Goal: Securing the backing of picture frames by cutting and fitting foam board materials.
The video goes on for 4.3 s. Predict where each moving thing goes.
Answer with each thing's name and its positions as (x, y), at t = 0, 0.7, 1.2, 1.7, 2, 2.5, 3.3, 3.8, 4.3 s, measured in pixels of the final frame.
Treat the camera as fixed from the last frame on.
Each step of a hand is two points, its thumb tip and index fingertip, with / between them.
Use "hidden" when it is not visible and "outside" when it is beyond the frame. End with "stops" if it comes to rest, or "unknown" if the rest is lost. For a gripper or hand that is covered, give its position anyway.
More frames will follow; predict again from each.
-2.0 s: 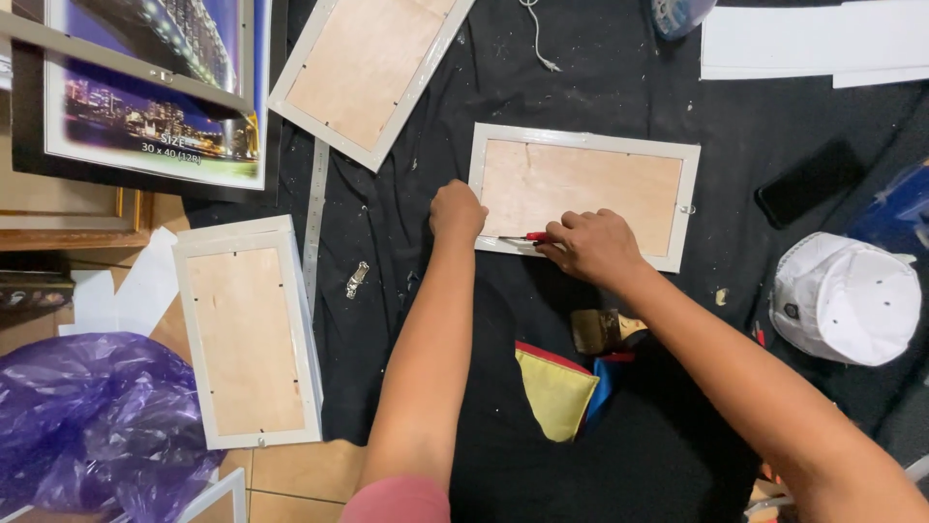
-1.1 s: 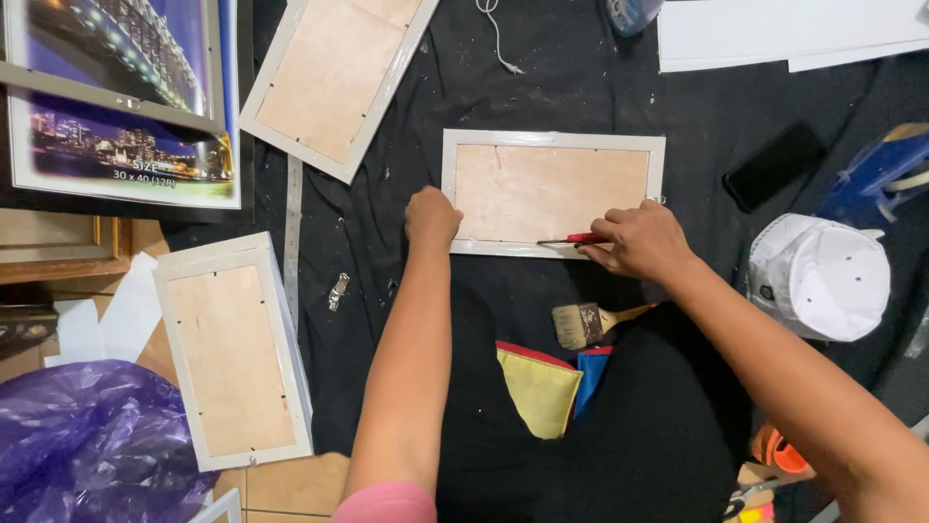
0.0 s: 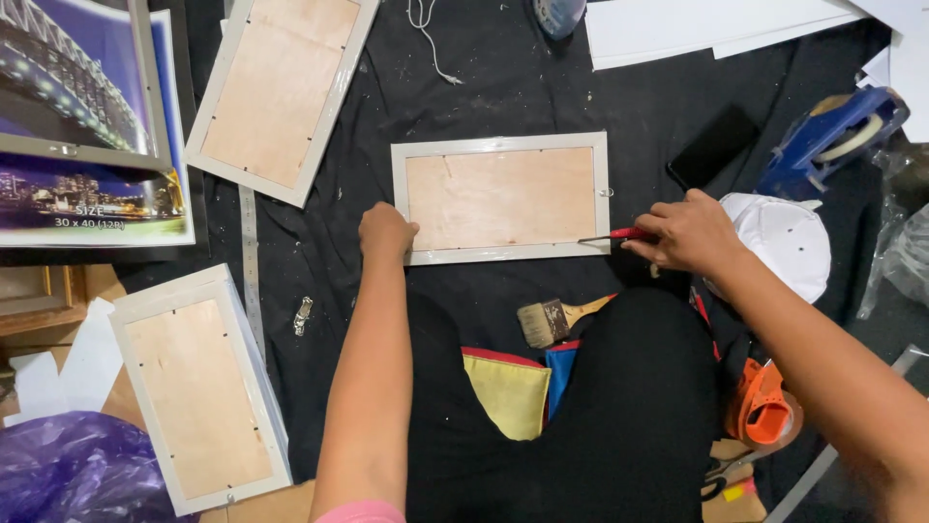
red utility knife: (624, 234) (664, 192) (655, 189) (683, 204) stops
left hand: (410, 227)/(387, 221) (443, 214)/(406, 187) (449, 197)/(413, 180) (417, 207)/(405, 194) (412, 210)/(401, 192) (416, 202)/(404, 195) (478, 226)/(487, 192) (438, 227)/(412, 187) (419, 248)/(410, 188)
right hand: (627, 239)/(646, 226) (662, 197)/(671, 203) (636, 203)/(656, 195) (579, 227)/(599, 219) (586, 217)/(604, 216) (587, 212)/(595, 218) (593, 188)/(602, 198) stops

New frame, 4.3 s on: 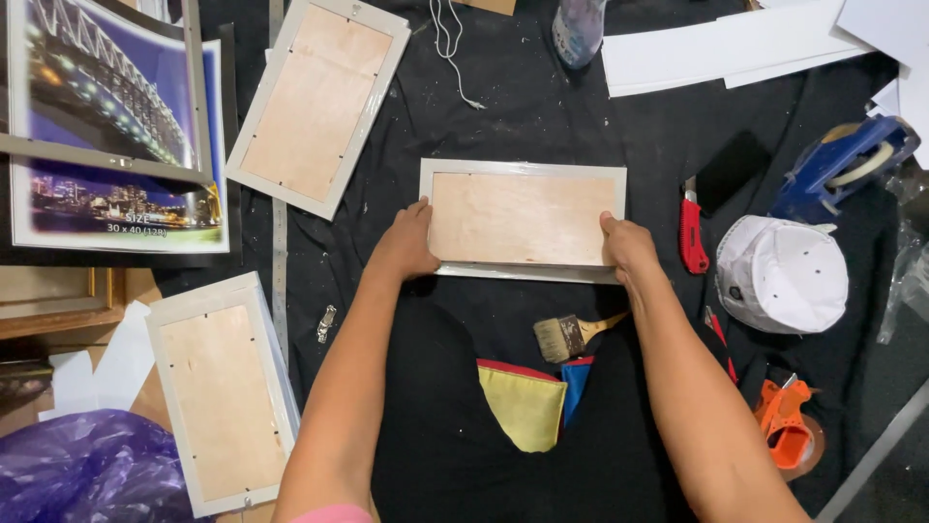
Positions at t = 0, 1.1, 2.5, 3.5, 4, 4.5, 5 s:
red utility knife: (692, 231) (572, 173) (557, 169) (470, 192) (447, 222) (440, 225) (434, 234)
left hand: (438, 264)/(433, 207) (533, 248)/(542, 215) (535, 265)/(549, 219) (542, 237)/(537, 210) (558, 237)/(560, 214) stops
right hand: (604, 214)/(611, 228) (600, 180)/(585, 169) (566, 171)/(565, 167) (480, 198)/(490, 192) (443, 223)/(459, 211) (435, 226)/(451, 214) (433, 239)/(446, 229)

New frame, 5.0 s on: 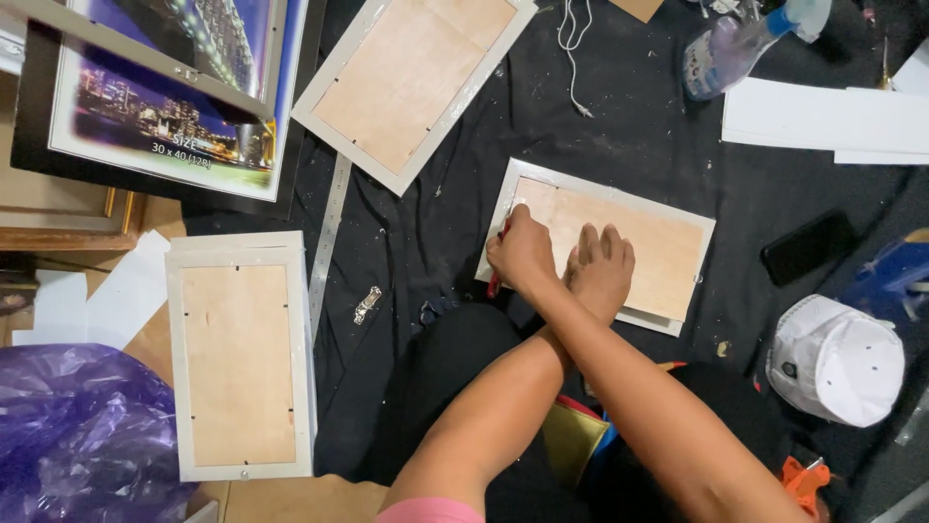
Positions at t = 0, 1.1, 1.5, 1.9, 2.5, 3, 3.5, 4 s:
red utility knife: (504, 235) (573, 183) (578, 185) (750, 258) (707, 280) (718, 268) (690, 273) (691, 281)
plywood backing board: (599, 247) (591, 248) (592, 249) (599, 250) (589, 247) (591, 257) (581, 253) (581, 253)
left hand: (612, 265)/(626, 241) (612, 270)/(621, 244) (616, 268)/(619, 241) (602, 285)/(623, 244) (603, 284)/(631, 251) (583, 305)/(617, 246) (482, 197)/(472, 201) (480, 199)/(473, 207)
right hand: (498, 239)/(512, 231) (595, 195)/(576, 182) (600, 193)/(582, 185) (716, 253)/(728, 263) (677, 273)/(687, 289) (690, 260)/(707, 276) (665, 265)/(670, 278) (677, 258)/(676, 283)

